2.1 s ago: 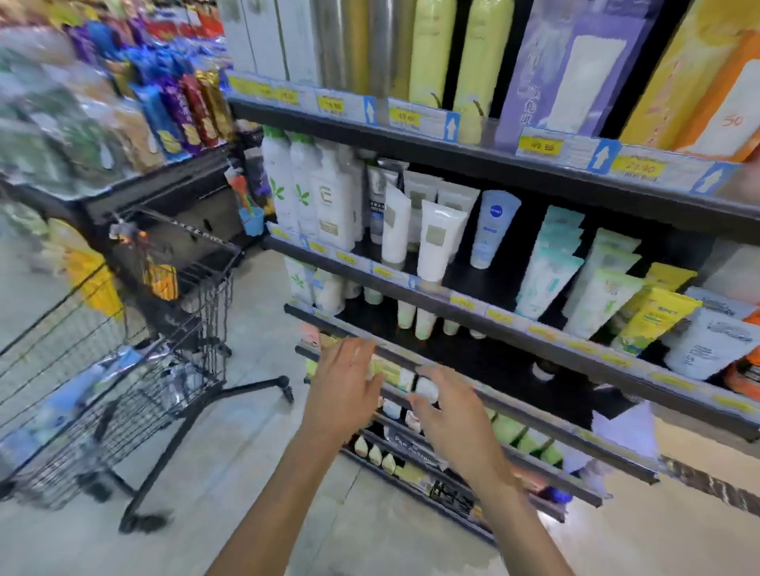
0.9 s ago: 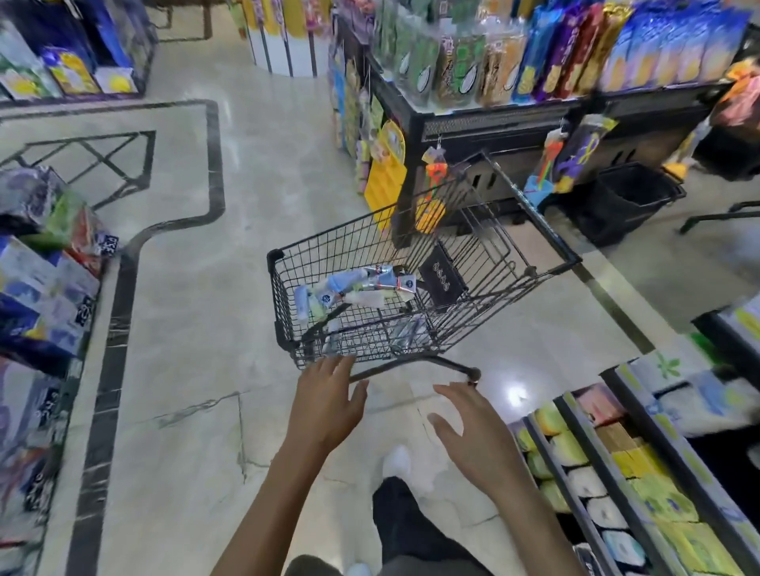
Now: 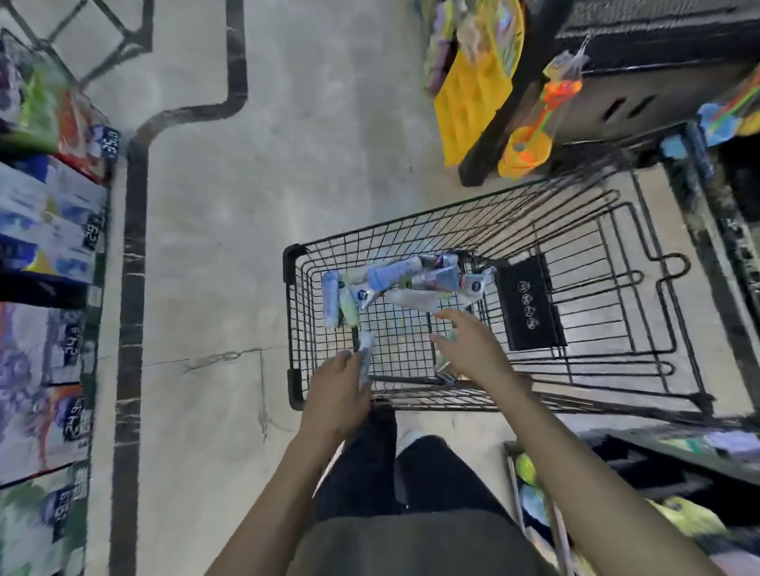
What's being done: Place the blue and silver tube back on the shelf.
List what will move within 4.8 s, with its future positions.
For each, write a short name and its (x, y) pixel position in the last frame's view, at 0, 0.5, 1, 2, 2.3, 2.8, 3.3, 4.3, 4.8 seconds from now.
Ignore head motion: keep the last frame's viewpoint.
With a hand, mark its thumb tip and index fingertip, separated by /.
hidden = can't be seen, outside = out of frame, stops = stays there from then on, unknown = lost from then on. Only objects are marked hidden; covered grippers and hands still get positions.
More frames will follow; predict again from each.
light blue Nivea tube: (394, 272) (394, 272) (402, 271) (406, 267) (430, 271) (474, 341) (623, 541) outside outside
silver Nivea Men tube with red band: (436, 279) (436, 279) (429, 278) (478, 268) (534, 299) (600, 454) outside hidden hidden
left hand: (368, 379)/(360, 355) (384, 300)/(381, 273) (382, 286)/(385, 267) (408, 264)/(400, 267) (434, 241)/(431, 261) (515, 337)/(509, 347) outside unknown
right hand: (431, 337)/(434, 316) (427, 281)/(428, 289) (427, 263)/(436, 278) (477, 264)/(469, 254) (533, 294)/(524, 272) (598, 454)/(600, 412) outside unknown

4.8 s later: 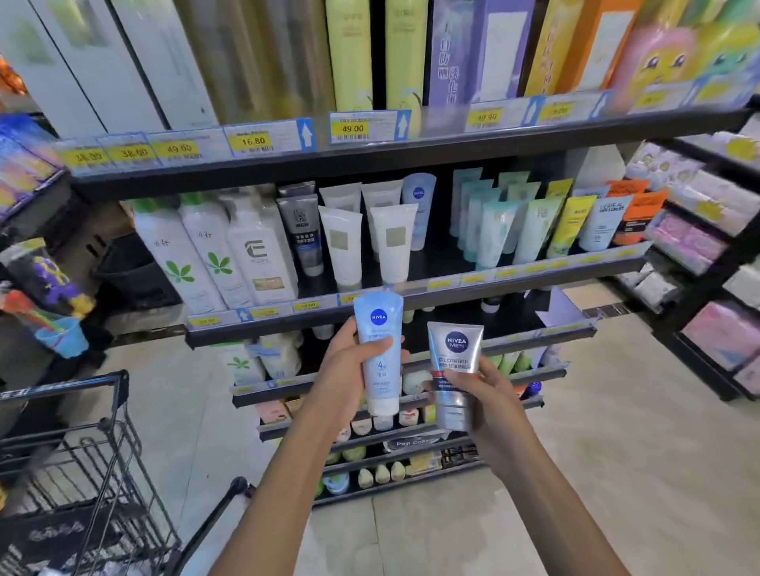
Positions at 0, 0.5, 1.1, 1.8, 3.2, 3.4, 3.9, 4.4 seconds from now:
light blue Nivea tube: (380, 352) (432, 243) (424, 233) (415, 229) (398, 228) stops
silver Nivea Men tube with red band: (454, 374) (545, 321) (583, 309) (574, 312) (591, 340) (585, 348) (557, 348) (557, 304)
left hand: (388, 345)/(386, 318) (466, 239)/(456, 214) (455, 219)/(446, 208) (450, 244)/(428, 233) (470, 264)/(447, 245) (479, 308)/(472, 295) (483, 360)/(471, 337) (491, 350)/(482, 331)
right hand: (443, 377)/(445, 356) (520, 330)/(511, 317) (554, 321)/(540, 310) (548, 326)/(533, 313) (560, 354)/(544, 343) (555, 359)/(543, 349) (533, 356)/(536, 342) (540, 306)/(552, 295)

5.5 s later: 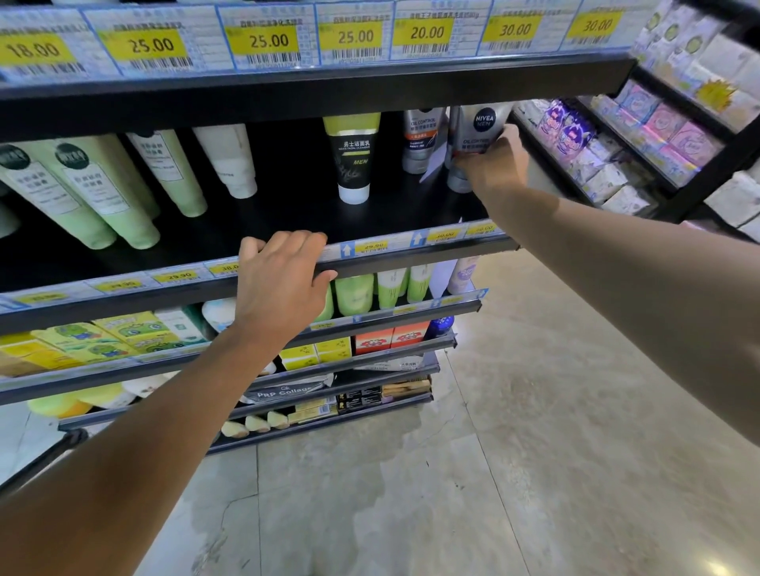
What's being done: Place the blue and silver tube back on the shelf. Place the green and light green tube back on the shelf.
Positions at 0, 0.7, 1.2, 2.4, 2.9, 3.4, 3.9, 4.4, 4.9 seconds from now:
silver Nivea Men tube with red band: (476, 143) (478, 146) (470, 165) stops
left hand: (330, 268)/(317, 241) (329, 271)/(318, 242) (241, 307)/(223, 260) unknown
right hand: (456, 155)/(481, 139) (447, 167)/(475, 160) (399, 310)/(411, 281) unknown

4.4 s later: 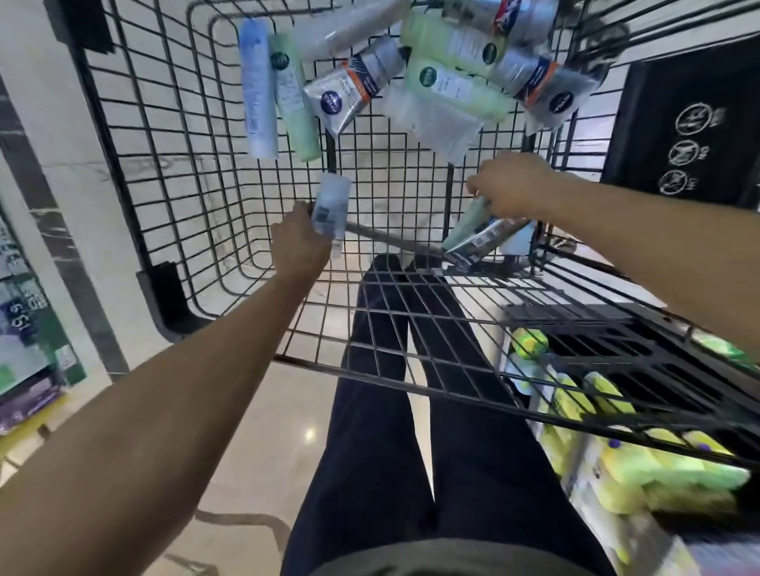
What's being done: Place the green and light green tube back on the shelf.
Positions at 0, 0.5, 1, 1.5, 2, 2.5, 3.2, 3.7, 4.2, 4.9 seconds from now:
black and lime green tube with white cap: (330, 209) (364, 221) (385, 160) hidden hidden hidden outside outside outside outside
mint green tube with black cap: (470, 222) (481, 203) (721, 121) hidden hidden hidden outside outside outside outside
left hand: (327, 226)/(314, 222) (357, 218)/(371, 201) (384, 230)/(380, 150) unknown
right hand: (489, 209)/(481, 195) (510, 201)/(512, 183) outside/(682, 119) unknown

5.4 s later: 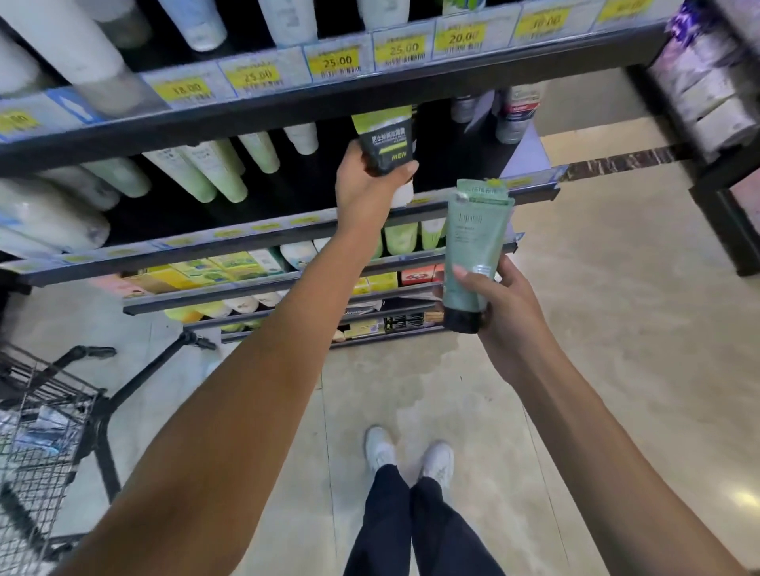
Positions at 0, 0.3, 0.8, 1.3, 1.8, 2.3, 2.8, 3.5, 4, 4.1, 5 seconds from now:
black and lime green tube with white cap: (389, 150) (403, 141) (414, 148) (421, 155) stops
mint green tube with black cap: (474, 255) (476, 262) (470, 267) (458, 268) (373, 267) (150, 296) (56, 260) (74, 196) (95, 196) stops
left hand: (413, 170)/(386, 150) (425, 162)/(396, 147) (431, 172)/(399, 147) (405, 182)/(370, 163) (246, 261)/(224, 241) (72, 324)/(47, 298) (66, 284)/(45, 250) (98, 283)/(73, 255) (98, 280)/(74, 253) (96, 281)/(75, 253) (26, 321)/(6, 286)
right hand: (453, 274)/(461, 252) (457, 283)/(463, 259) (449, 286)/(458, 263) (440, 292)/(445, 260) (341, 317)/(360, 251) (138, 330)/(159, 275) (50, 289)/(70, 250) (66, 211)/(85, 179) (90, 222)/(111, 187) (87, 224)/(113, 190) (101, 287)/(120, 253)

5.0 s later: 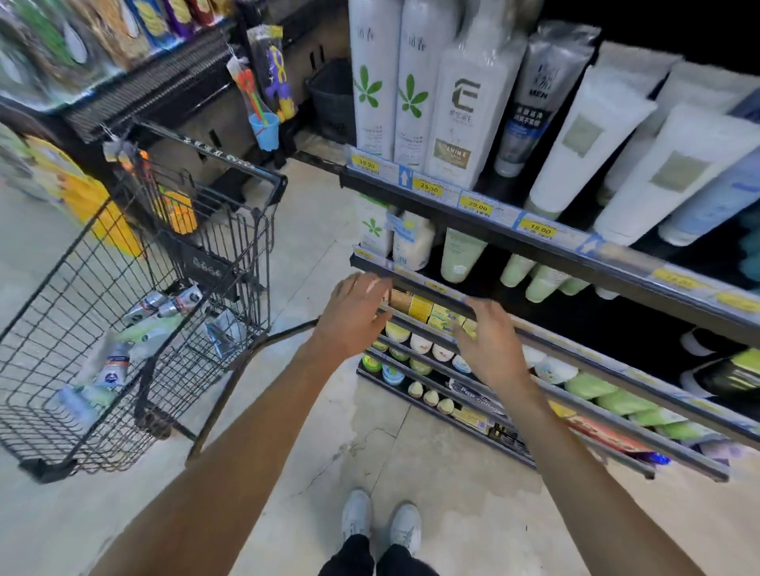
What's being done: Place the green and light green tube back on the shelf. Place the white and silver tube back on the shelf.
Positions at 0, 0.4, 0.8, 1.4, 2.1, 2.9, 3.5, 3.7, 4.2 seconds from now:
white tube: (150, 344) (150, 344) (150, 344) (150, 344) (150, 344) (156, 344) (70, 322) (15, 302) outside
silver Nivea Men tube with orange band: (180, 302) (180, 302) (180, 302) (180, 302) (180, 302) (174, 306) (124, 284) (99, 275) (67, 238)
left hand: (386, 312)/(386, 280) (276, 374)/(255, 344) (129, 452)/(100, 431) (49, 429)/(28, 419) (106, 343)/(99, 327) (142, 365)/(140, 350) (73, 333)/(89, 335) (22, 314)/(45, 310) outside
right hand: (450, 324)/(464, 303) (354, 395)/(353, 367) (203, 393)/(202, 368) (107, 358)/(110, 339) (123, 289)/(126, 285) (173, 309)/(175, 301) (111, 277)/(122, 278) (88, 267)/(95, 266) (29, 223)/(44, 228)

